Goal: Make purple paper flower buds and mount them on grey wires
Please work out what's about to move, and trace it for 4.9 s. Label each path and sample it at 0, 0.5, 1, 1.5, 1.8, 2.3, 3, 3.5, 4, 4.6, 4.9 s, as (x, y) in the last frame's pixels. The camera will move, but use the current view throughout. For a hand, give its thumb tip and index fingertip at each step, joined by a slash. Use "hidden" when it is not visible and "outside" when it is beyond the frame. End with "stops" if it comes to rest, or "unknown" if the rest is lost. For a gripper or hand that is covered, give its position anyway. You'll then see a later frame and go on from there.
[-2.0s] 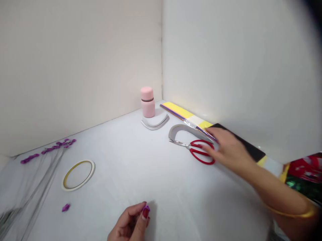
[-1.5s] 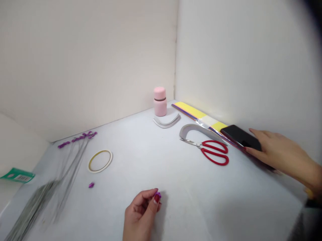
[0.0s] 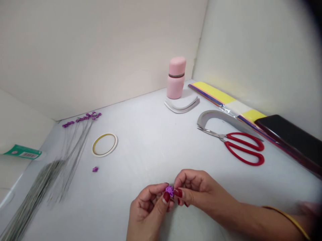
purple paper flower bud: (170, 191) (171, 192) (170, 190) (171, 192) (171, 192) (171, 198) (175, 204) (173, 199) stops
left hand: (172, 192)/(169, 187) (175, 195)/(171, 190) (170, 194)/(168, 189) (169, 200)/(170, 192) (169, 200)/(171, 187) (171, 203)/(175, 197) (176, 208)/(180, 202) (173, 204)/(175, 198) stops
right hand: (174, 193)/(176, 193) (175, 195)/(178, 196) (173, 193)/(175, 194) (173, 194)/(174, 195) (172, 190)/(174, 196) (174, 198)/(177, 200) (180, 205)/(180, 202) (176, 195)/(181, 203) (178, 193)/(181, 205) (176, 200)/(180, 199) (177, 200)/(179, 200)

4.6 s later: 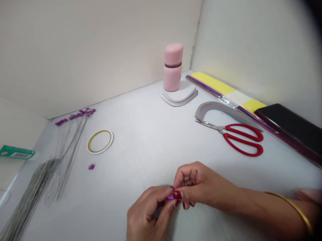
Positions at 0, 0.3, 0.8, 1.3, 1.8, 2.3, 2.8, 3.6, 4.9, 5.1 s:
purple paper flower bud: (172, 197) (171, 195) (171, 194) (172, 198) (172, 196) (172, 196) (172, 198) (168, 190) (173, 198) (172, 195)
left hand: (171, 199)/(175, 194) (171, 199)/(174, 193) (171, 199)/(175, 192) (174, 200)/(177, 196) (173, 200)/(175, 194) (173, 200)/(177, 193) (177, 202)/(176, 190) (166, 187)/(167, 186) (173, 200)/(181, 194) (172, 198)/(175, 192)
right hand: (173, 195)/(178, 193) (174, 195)/(177, 194) (173, 193)/(178, 196) (171, 197)/(179, 195) (173, 194)/(179, 199) (173, 196)/(179, 200) (173, 197)/(178, 197) (172, 195)/(173, 200) (173, 196)/(178, 199) (174, 195)/(177, 199)

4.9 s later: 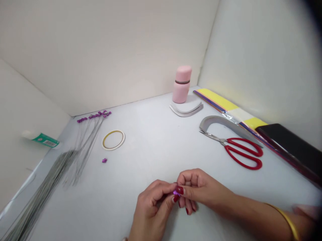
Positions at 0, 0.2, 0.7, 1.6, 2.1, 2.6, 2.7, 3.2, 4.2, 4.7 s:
left hand: (176, 194)/(183, 189) (175, 191)/(177, 188) (177, 191)/(179, 186) (178, 193)/(177, 189) (175, 190)/(178, 190) (178, 190)/(177, 202) (177, 189)/(176, 201) (178, 190)/(179, 197) (176, 195)/(178, 190) (175, 189)/(175, 185)
right hand: (176, 189)/(180, 195) (177, 188)/(179, 194) (178, 187)/(181, 195) (175, 191)/(182, 204) (178, 179)/(180, 197) (177, 194)/(185, 209) (177, 191)/(183, 209) (178, 190)/(186, 211) (177, 185)/(186, 202) (181, 188)/(187, 206)

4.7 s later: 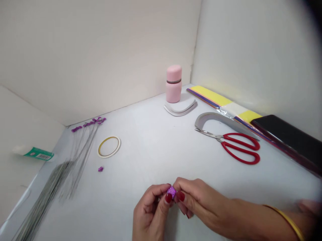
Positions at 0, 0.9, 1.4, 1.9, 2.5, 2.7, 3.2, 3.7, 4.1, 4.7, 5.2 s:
purple paper flower bud: (172, 193) (175, 197) (177, 200) (175, 195) (176, 198) (175, 194) (178, 198) (181, 205) (178, 209) (176, 194) (172, 191)
left hand: (171, 194)/(171, 190) (170, 201)/(178, 195) (171, 201)/(179, 195) unknown
right hand: (177, 192)/(185, 210) (175, 191)/(182, 210) (174, 190)/(181, 213) (174, 187)/(182, 208) (173, 186)/(182, 210) (173, 187)/(180, 208) (174, 185)/(182, 207) (176, 192)/(184, 219) (175, 196)/(183, 225) (173, 188)/(183, 208) (176, 190)/(178, 201)

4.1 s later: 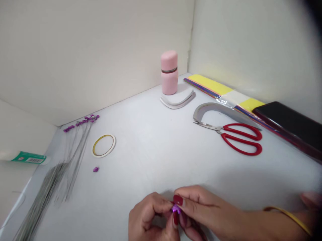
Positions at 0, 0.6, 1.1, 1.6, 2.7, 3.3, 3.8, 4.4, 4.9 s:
purple paper flower bud: (176, 209) (174, 192) (170, 189) (173, 193) (172, 190) (174, 193) (176, 198) (172, 199) (173, 200)
left hand: (178, 207)/(176, 220) (171, 200)/(176, 194) (165, 197)/(172, 188) (166, 199)/(174, 190) (168, 196)/(174, 190) (168, 199)/(175, 193) (169, 200)/(176, 200) (167, 201)/(172, 207) (172, 201)/(174, 199)
right hand: (173, 196)/(182, 225) (171, 186)/(182, 207) (175, 188)/(176, 199) (170, 185)/(176, 201) (171, 185)/(174, 202) (170, 184)/(177, 202) (170, 186)/(181, 207) (178, 205)/(178, 215) (172, 190)/(180, 209)

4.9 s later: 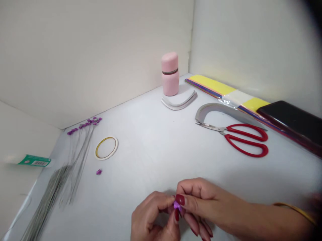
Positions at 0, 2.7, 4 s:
purple paper flower bud: (177, 205) (177, 201) (174, 194)
right hand: (175, 194)/(184, 214) (182, 202)/(186, 215) (185, 199)/(176, 207)

